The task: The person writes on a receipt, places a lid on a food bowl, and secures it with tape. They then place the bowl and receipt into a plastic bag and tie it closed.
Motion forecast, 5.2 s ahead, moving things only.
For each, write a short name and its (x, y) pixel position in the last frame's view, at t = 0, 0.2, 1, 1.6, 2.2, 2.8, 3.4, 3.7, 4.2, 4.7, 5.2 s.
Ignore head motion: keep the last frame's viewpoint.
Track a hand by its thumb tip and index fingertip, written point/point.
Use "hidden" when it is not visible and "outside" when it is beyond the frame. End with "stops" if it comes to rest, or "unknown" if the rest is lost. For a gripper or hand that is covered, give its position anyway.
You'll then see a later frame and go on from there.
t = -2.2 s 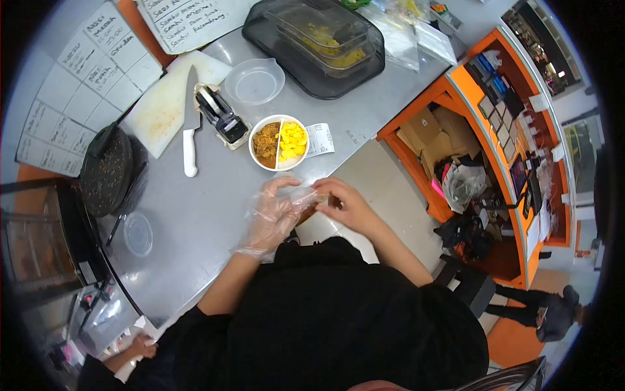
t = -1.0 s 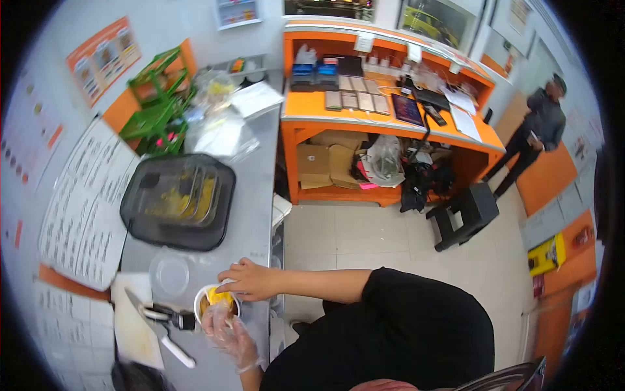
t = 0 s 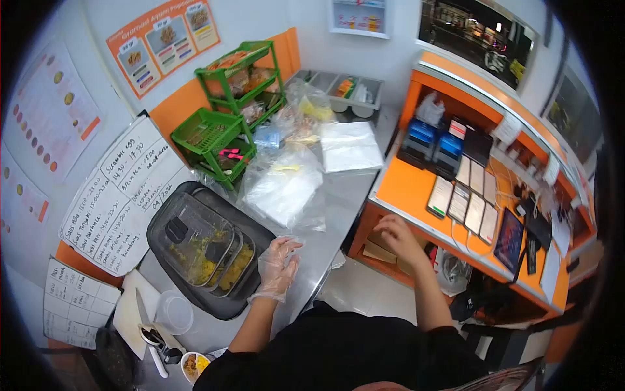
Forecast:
green sauce packet: hidden hidden hidden (205, 325) hidden hidden hidden hidden hidden (203, 376) (203, 376)
clear plastic glove: (278, 268) (257, 247) (263, 272) (273, 362) outside outside outside outside outside outside outside
left hand: (296, 257)/(301, 246) (272, 235)/(274, 225) (265, 249)/(259, 242) (269, 338)/(262, 331) outside outside outside outside outside outside outside
right hand: (384, 235)/(379, 230) (352, 178)/(346, 176) (221, 155)/(221, 153) (199, 317)/(194, 321) (201, 382)/(190, 386) (205, 379)/(195, 380) outside outside outside outside outside

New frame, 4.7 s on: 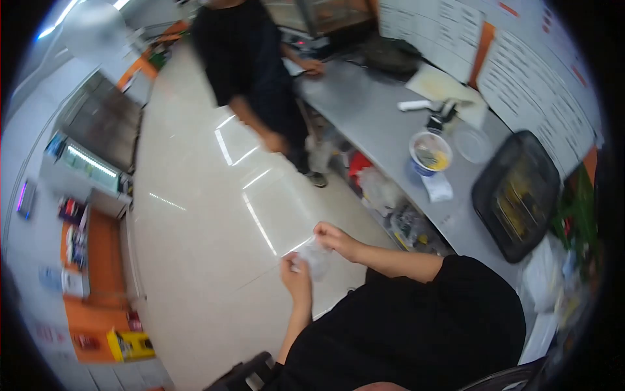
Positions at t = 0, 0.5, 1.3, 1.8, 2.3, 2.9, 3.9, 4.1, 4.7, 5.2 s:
paper receipt: (437, 187) (437, 187) (437, 187) (437, 187) (437, 187) (437, 187) (437, 187) (437, 187) (419, 177) (419, 179)
black pen: hidden (354, 66) (354, 66) (354, 66) (354, 66) (354, 66) (361, 92) (381, 146) (401, 173) (415, 194)
clear plastic glove: (312, 257) (387, 154) (296, 68) hidden hidden hidden hidden hidden hidden hidden
left hand: (302, 260)/(297, 254) (380, 171)/(381, 154) (302, 67)/(298, 65) unknown
right hand: (315, 242)/(315, 238) (393, 148)/(397, 147) (366, 86)/(364, 79) unknown

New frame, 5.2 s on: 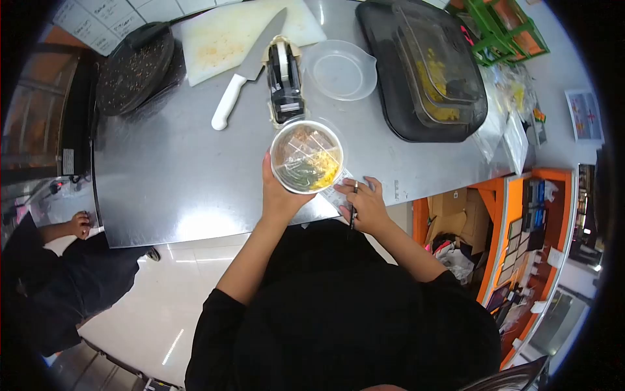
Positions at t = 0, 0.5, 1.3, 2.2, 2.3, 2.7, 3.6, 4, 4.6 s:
white paper food bowl: (307, 157) (248, 182) stops
paper receipt: (339, 192) (321, 172) (318, 180) stops
black pen: (353, 208) (361, 189) (357, 141) (360, 146) stops
clear round plastic lid: (307, 154) (247, 178) stops
left hand: (322, 183)/(283, 148) (278, 204)/(217, 221) (340, 182)/(304, 168) (339, 183)/(304, 168) unknown
right hand: (343, 207)/(345, 199) (353, 185)/(346, 177) (332, 166)/(329, 162) (335, 165)/(334, 161) (334, 165)/(333, 162) (337, 164)/(335, 161) (337, 165)/(336, 161) (338, 164)/(339, 161) (340, 165)/(342, 162)

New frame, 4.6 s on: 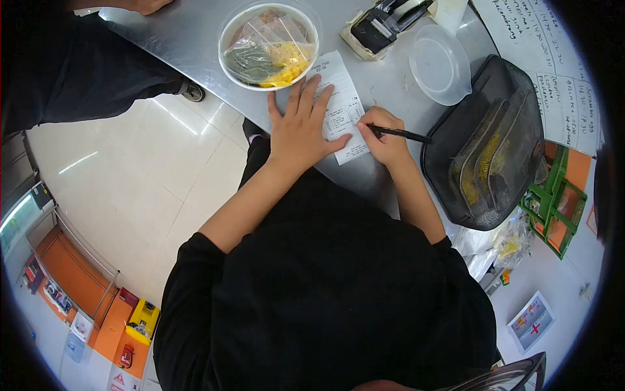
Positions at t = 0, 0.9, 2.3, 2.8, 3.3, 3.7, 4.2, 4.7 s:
black pen: (395, 132) (400, 142) (363, 121) stops
clear round plastic lid: (270, 41) (270, 41) (268, 46) (274, 47) (280, 51) (276, 48) stops
left hand: (343, 136)/(331, 90) (344, 136)/(332, 90) (234, 84)/outside (232, 31)/(249, 1) (235, 26)/(236, 28) (223, 30)/(228, 30) (221, 28)/(224, 33) (213, 52)/(211, 23)
right hand: (361, 124)/(365, 124) (372, 129)/(370, 126) (234, 58)/(257, 10) (242, 54)/(271, 7) (300, 45)/(310, 22) (256, 52)/(262, 19) (219, 76)/(226, 47) (216, 81)/(226, 56)

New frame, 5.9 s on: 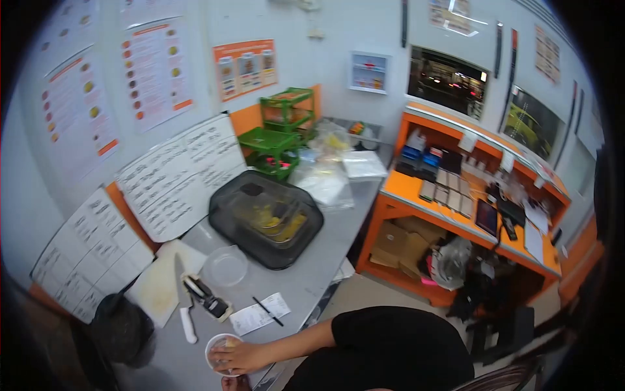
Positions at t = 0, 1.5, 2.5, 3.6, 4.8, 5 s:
white paper food bowl: (226, 355) (233, 368) (233, 364) (231, 364) (239, 365) (239, 365)
clear round plastic lid: (226, 354) (231, 368) (233, 365) (229, 365) (237, 366) (237, 366)
left hand: (231, 376)/(233, 372) (235, 376)/(236, 376) (245, 373)/(246, 373) (223, 377)/(216, 377) (224, 376)/(223, 378) (224, 376)/(226, 382)
right hand: (235, 375)/(217, 369) (250, 382)/(220, 376) (245, 374)/(221, 374) (231, 373)/(207, 368) (218, 365)/(214, 362) (217, 365)/(212, 361)

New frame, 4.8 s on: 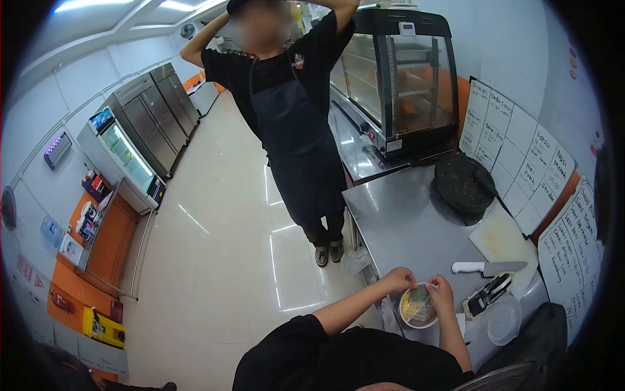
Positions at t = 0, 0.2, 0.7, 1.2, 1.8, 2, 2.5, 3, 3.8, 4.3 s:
white paper food bowl: (419, 306) (419, 306) (421, 306) (420, 322) stops
clear round plastic lid: (419, 304) (419, 304) (421, 304) (419, 321) stops
left hand: (415, 287)/(412, 284) (415, 287)/(408, 286) (417, 287)/(413, 285) (418, 304)/(416, 300) (416, 304)/(414, 301) (414, 302)/(414, 301) (415, 303)/(414, 304) (418, 304)/(417, 306) (416, 305)/(412, 307) (414, 306)/(411, 309)
right hand: (427, 286)/(431, 284) (428, 286)/(433, 283) (432, 284)/(435, 282) (440, 311)/(441, 310) (441, 319)/(441, 318) (438, 314)/(440, 313) (432, 307)/(434, 307) (431, 304)/(434, 308) (426, 303)/(430, 301) (422, 304)/(428, 302)

